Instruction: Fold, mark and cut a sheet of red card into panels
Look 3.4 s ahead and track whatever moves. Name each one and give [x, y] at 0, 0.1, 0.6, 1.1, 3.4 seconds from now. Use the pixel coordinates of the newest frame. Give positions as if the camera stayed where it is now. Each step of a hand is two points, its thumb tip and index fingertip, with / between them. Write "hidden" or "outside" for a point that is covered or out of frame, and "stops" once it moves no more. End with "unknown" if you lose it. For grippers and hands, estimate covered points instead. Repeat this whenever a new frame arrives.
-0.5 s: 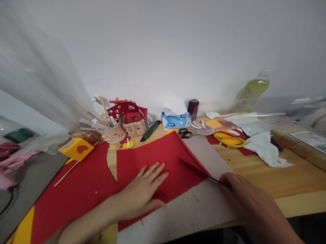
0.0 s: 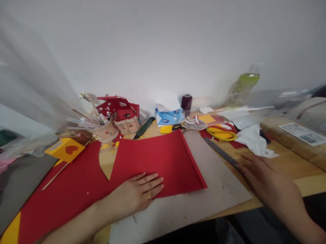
red card sheet with folded edge: [157, 166] [157, 167] [164, 177] [169, 181] [165, 157]
left hand: [151, 197]/[162, 187] [149, 197]/[161, 190] [138, 213]/[157, 207] [115, 208]/[141, 191] unknown

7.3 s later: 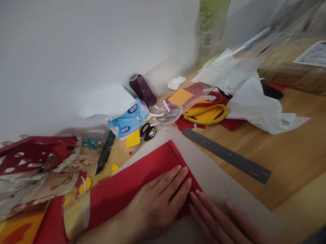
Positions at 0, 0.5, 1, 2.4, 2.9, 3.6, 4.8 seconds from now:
red card sheet with folded edge: [143, 190] [137, 198] [134, 207] [138, 199] [134, 205] [131, 210] [133, 224]
left hand: [177, 196]/[189, 181] [173, 192]/[186, 176] outside/[201, 209] outside outside outside outside

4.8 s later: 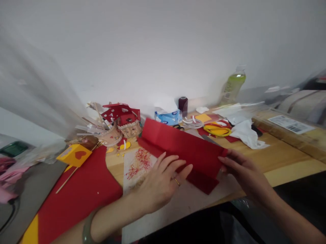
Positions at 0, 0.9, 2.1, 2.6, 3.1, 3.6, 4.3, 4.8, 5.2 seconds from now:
red card sheet with folded edge: [181, 152] [183, 160] [173, 166] [170, 165] [171, 168] [168, 154] [161, 154] stops
left hand: [176, 176]/[192, 166] [145, 195]/[154, 188] [133, 158]/[137, 164] [131, 164]/[128, 156] [132, 197]/[137, 188] [134, 203]/[141, 194] [136, 202]/[141, 193] [135, 204]/[143, 191] [137, 205]/[145, 194]
right hand: [217, 158]/[219, 158] [184, 212]/[172, 187] [171, 217]/[158, 212] [159, 216]/[151, 206] [152, 212]/[149, 206] [147, 171]/[143, 178] [138, 172]/[145, 174] [139, 170]/[145, 174] [141, 170]/[145, 174]

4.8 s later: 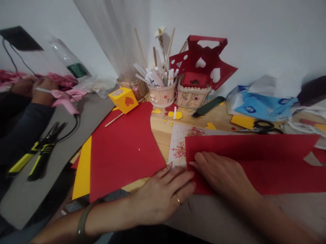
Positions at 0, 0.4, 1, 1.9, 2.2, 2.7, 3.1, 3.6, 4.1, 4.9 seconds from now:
red card sheet with folded edge: [252, 163] [253, 164] [257, 165] [239, 164] [236, 165] [246, 174] [234, 171] [230, 167] [229, 168] [233, 170]
left hand: [183, 196]/[194, 186] [186, 199]/[196, 191] [188, 205]/[194, 192] [181, 200]/[196, 193] [182, 198]/[197, 193] [209, 205]/[198, 202] [260, 228]/[276, 206] [266, 225]/[278, 206] [260, 231]/[277, 213] [269, 241]/[276, 212]
right hand: [198, 161]/[200, 167] [198, 160]/[200, 167] [198, 160]/[200, 166] [254, 155]/[260, 162] [274, 154]/[277, 159] outside/[318, 167] [321, 185]/[312, 169] [305, 178]/[314, 190] [306, 179]/[308, 193] [300, 178]/[310, 191]

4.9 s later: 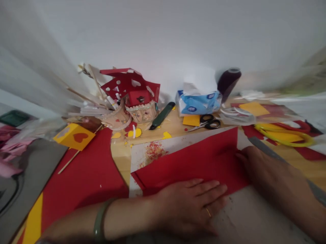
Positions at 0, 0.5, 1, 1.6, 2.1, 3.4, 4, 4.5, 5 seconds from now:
red card sheet with folded edge: [193, 169] [200, 170] [195, 170] [185, 173] [184, 170] [180, 179] [182, 177] stops
metal ruler: [285, 165] [285, 165] [285, 165] [285, 165] [285, 165] [285, 165] [275, 164] [286, 165] [245, 203]
left hand: [222, 236]/[226, 198] [217, 231]/[225, 197] [217, 230]/[225, 198] outside/[229, 203] [220, 238]/[223, 196] [214, 181]/[227, 174] [220, 182]/[228, 171] [220, 186]/[228, 172] [218, 189]/[228, 171]

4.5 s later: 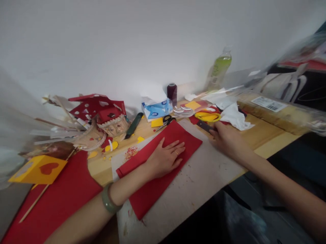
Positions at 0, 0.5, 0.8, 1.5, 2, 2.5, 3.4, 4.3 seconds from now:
metal ruler: [210, 131] [196, 162] [200, 156] [210, 147] [184, 175] [193, 160] [201, 127] [182, 170]
left hand: [182, 158]/[185, 148] [181, 162]/[185, 148] [181, 162]/[185, 147] [178, 157]/[185, 148] [170, 154]/[186, 149] [168, 155]/[185, 148] [169, 156]/[185, 149] [173, 150]/[178, 143]
right hand: [210, 131]/[209, 132] [210, 164]/[190, 154] [210, 159]/[195, 149] [210, 148]/[213, 147] [184, 174]/[189, 177] [193, 160]/[200, 164] [198, 128]/[201, 130] [186, 171]/[187, 174]

